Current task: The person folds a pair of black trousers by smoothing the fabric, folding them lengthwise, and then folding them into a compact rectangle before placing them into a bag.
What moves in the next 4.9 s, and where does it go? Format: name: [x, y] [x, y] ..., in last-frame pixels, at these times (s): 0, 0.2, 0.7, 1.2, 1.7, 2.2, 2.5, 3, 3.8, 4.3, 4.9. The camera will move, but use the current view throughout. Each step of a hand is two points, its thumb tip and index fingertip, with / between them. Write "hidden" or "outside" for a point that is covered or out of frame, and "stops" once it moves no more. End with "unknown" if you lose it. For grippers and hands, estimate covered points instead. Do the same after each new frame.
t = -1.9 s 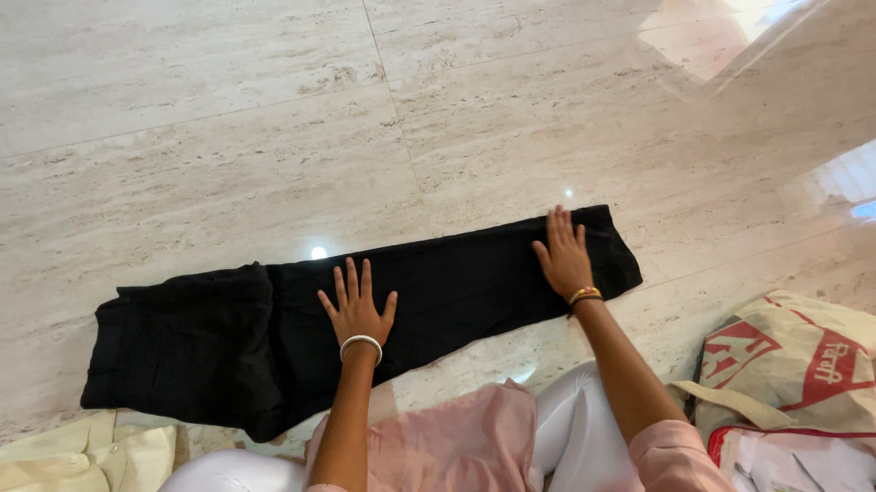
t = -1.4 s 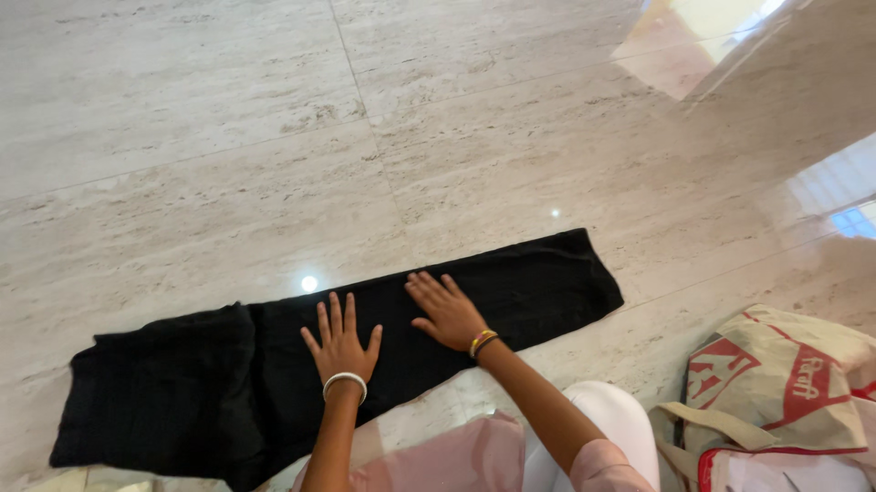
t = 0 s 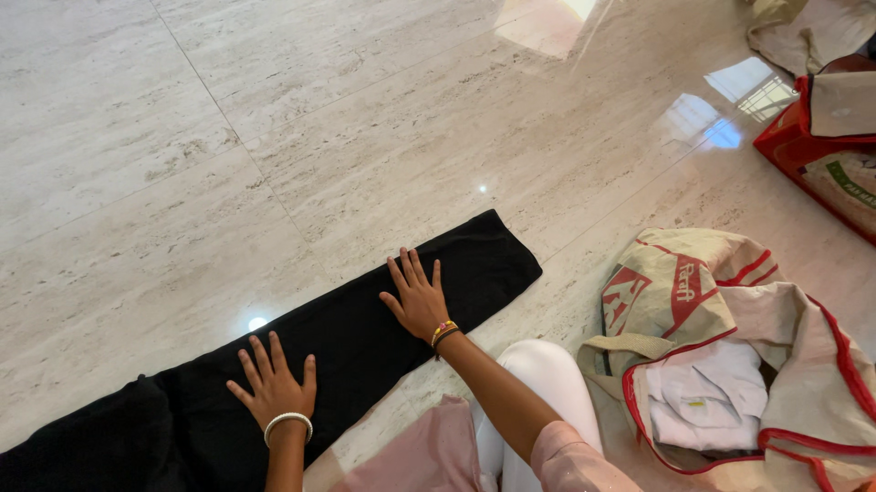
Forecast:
left hand: [310, 356]/[269, 334] [313, 357]/[271, 336] [309, 358]/[267, 336] [312, 354]/[270, 332] [330, 349]/[288, 324] [332, 346]/[292, 323] [333, 343]/[292, 319] [335, 343]/[297, 319] [339, 344]/[298, 320] [343, 354]/[302, 331] [261, 391]/[201, 378]
right hand: [381, 294]/[390, 258] [376, 304]/[384, 266] [390, 281]/[397, 247] [386, 272]/[399, 233] [381, 298]/[377, 261] [427, 260]/[443, 224] [344, 356]/[334, 315] [411, 278]/[420, 244] [411, 276]/[418, 242] [416, 271]/[421, 236] [292, 385]/[284, 342]

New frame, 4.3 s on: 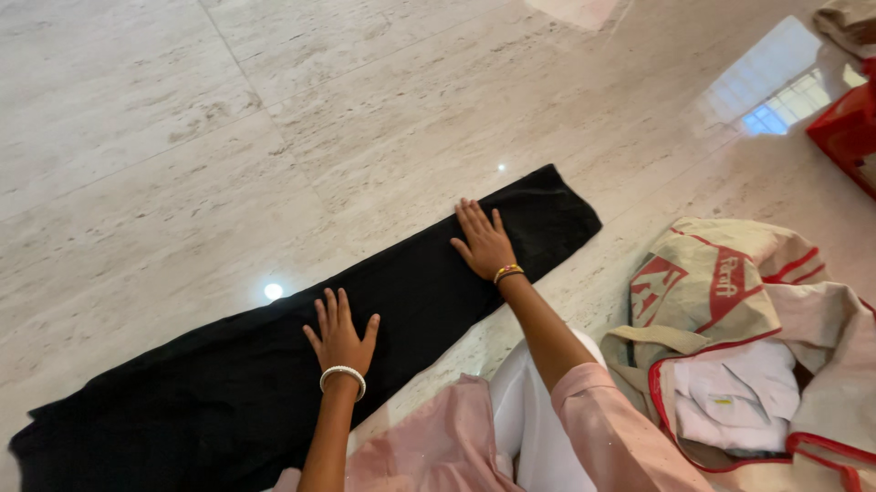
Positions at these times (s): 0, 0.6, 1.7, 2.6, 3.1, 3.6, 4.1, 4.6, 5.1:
left hand: [376, 316]/[336, 290] [295, 345]/[240, 326] [304, 350]/[265, 315] [163, 358]/[88, 352] [269, 341]/[231, 309] [265, 441]/[232, 442] outside/[199, 489] [310, 431]/[293, 431] [298, 411]/[292, 411]
right hand: [452, 239]/[459, 204] [326, 341]/[320, 299] [321, 337]/[314, 297] [342, 318]/[338, 282] [286, 346]/[280, 307] [406, 337]/[410, 325] [460, 393]/[440, 386] [423, 404]/[426, 397] [417, 389]/[425, 383]

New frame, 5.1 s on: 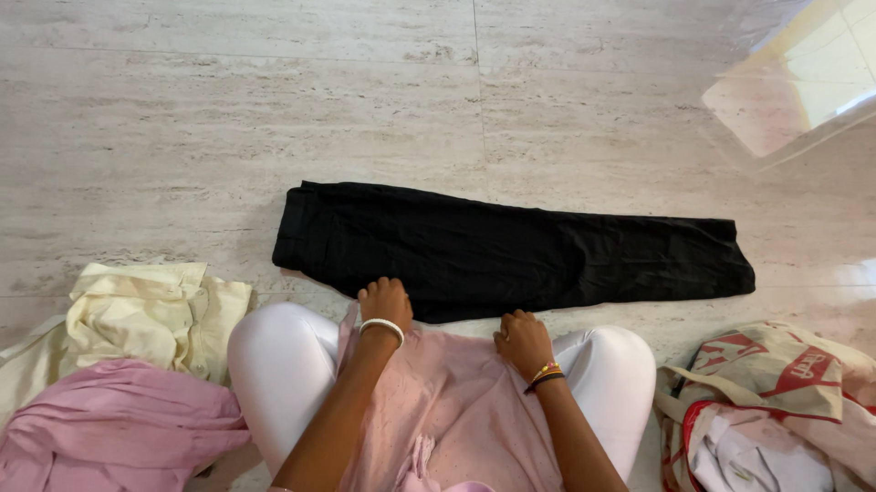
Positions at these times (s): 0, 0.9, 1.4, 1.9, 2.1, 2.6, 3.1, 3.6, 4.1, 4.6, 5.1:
black trousers: [493, 257] [493, 257] [493, 257] [493, 257] [493, 257] [493, 257] [493, 257] [493, 257] [493, 257] [409, 225] [410, 226]
left hand: [402, 299]/[396, 297] [451, 288]/[445, 260] [423, 247]/[406, 217] [369, 210]/[342, 194] [358, 203]/[314, 189] [440, 240]/[424, 211] [424, 237]/[411, 207] [407, 235]/[391, 205] [409, 235]/[391, 207] [442, 248]/[427, 215] [441, 249]/[426, 216]
right hand: [498, 335]/[505, 335] [470, 286]/[471, 285] [503, 249]/[514, 221] [499, 242]/[521, 219] [472, 239]/[497, 218] [481, 236]/[495, 208] [561, 235]/[581, 214] [525, 237]/[540, 212] [612, 226]/[621, 211] [626, 226]/[623, 221] [624, 219]/[625, 215]

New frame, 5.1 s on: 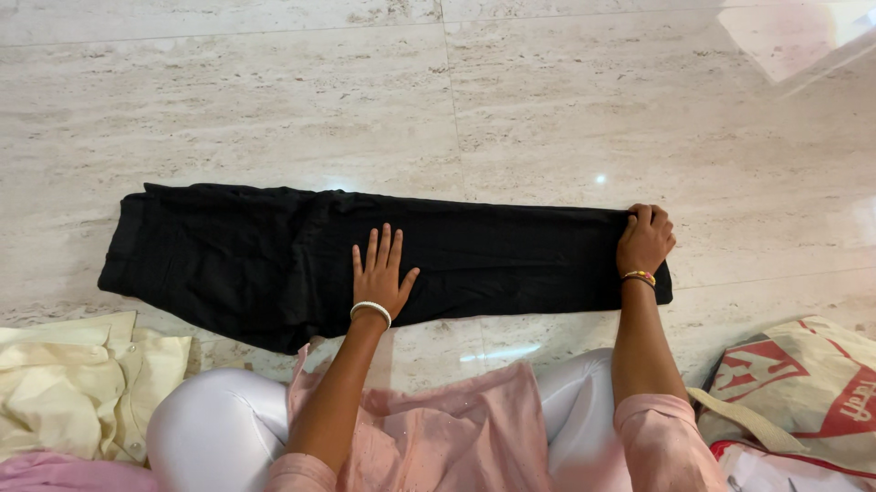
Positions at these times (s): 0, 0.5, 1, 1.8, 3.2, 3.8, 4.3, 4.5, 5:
black trousers: [372, 265] [367, 264] [365, 268] [363, 263] [334, 271] [332, 267] [371, 276] [379, 279] [408, 269]
left hand: [418, 269]/[397, 230] [421, 266]/[400, 229] [422, 266]/[400, 229] [438, 257]/[421, 231] [414, 253]/[381, 222] [417, 253]/[385, 222] [446, 257]/[411, 229] [449, 255]/[429, 232] [481, 273]/[444, 265]
right hand: [631, 216]/[632, 210] [646, 242]/[678, 243] [646, 251]/[664, 251] [720, 257]/[760, 264] [520, 258]/[518, 243] [505, 257]/[510, 237] [541, 237]/[546, 225] [468, 276]/[475, 251] [603, 257]/[638, 246]

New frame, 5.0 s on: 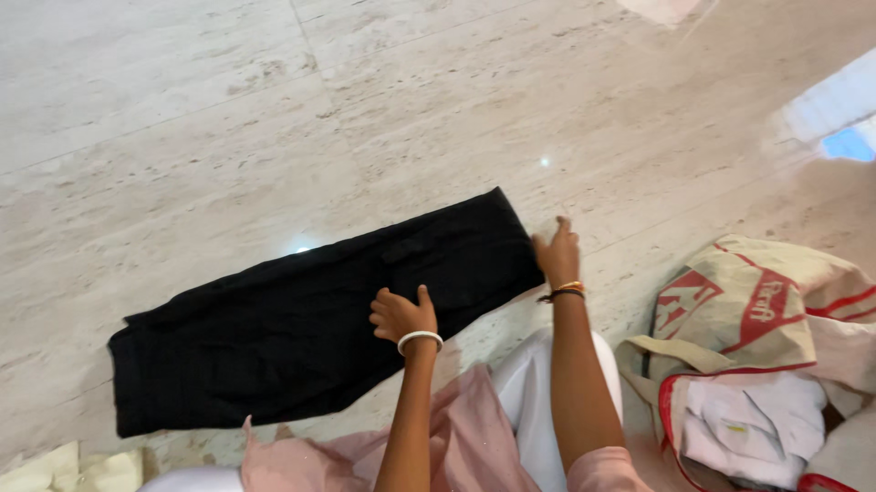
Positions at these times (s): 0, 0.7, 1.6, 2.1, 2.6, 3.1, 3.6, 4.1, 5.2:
black trousers: [328, 318] [329, 319] [381, 302] [383, 301] [375, 304] [381, 297] [449, 281] [337, 317] [341, 310]
left hand: [421, 288]/[384, 291] [390, 278]/[368, 274] [456, 294]/[435, 263] [446, 281]/[431, 280] [422, 292]/[401, 279] [419, 309]/[373, 276] [205, 328]/[194, 334] [236, 292]/[259, 309] [263, 328]/[247, 329]
right hand: [535, 235]/[563, 215] [513, 233]/[531, 232] [561, 226]/[566, 228] [553, 235]/[564, 243] [551, 237]/[558, 240] [553, 241]/[556, 240] [589, 220]/[593, 202] [224, 378]/[214, 342] [415, 387]/[410, 378]

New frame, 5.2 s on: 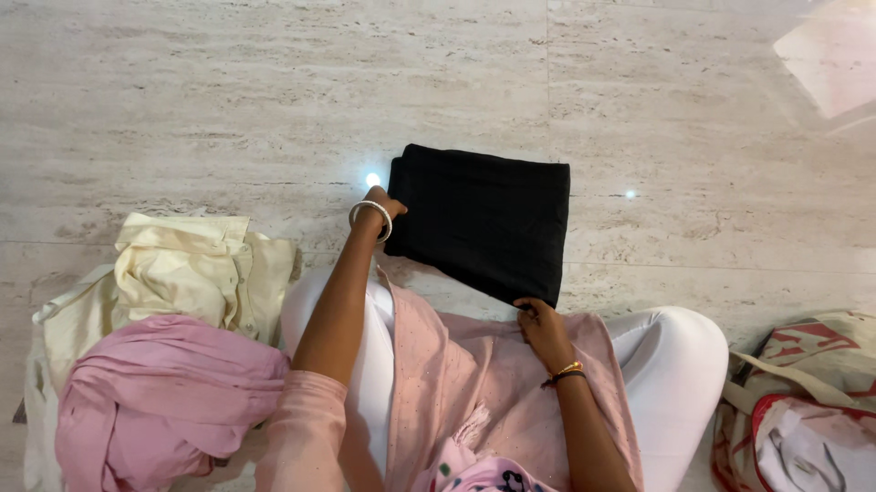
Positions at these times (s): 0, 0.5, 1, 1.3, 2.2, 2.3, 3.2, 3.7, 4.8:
black trousers: [482, 221] [505, 226] [537, 220] [538, 227] [486, 202] [499, 214] [520, 230] [517, 228] [511, 243]
left hand: [408, 209]/[391, 206] [446, 240]/[418, 227] [462, 208]/[443, 183] [459, 173]/[437, 149] [455, 163]/[457, 187] [465, 166]/[465, 184] [489, 247]/[471, 178] [492, 252]/[467, 180] [466, 196]/[430, 186]
right hand: [522, 312]/[517, 304] [589, 273]/[608, 274] [603, 271]/[604, 266] [599, 264]/[599, 265] [464, 205]/[474, 198] [534, 220]/[536, 206] [500, 215]/[506, 188] [530, 198]/[547, 167] unknown

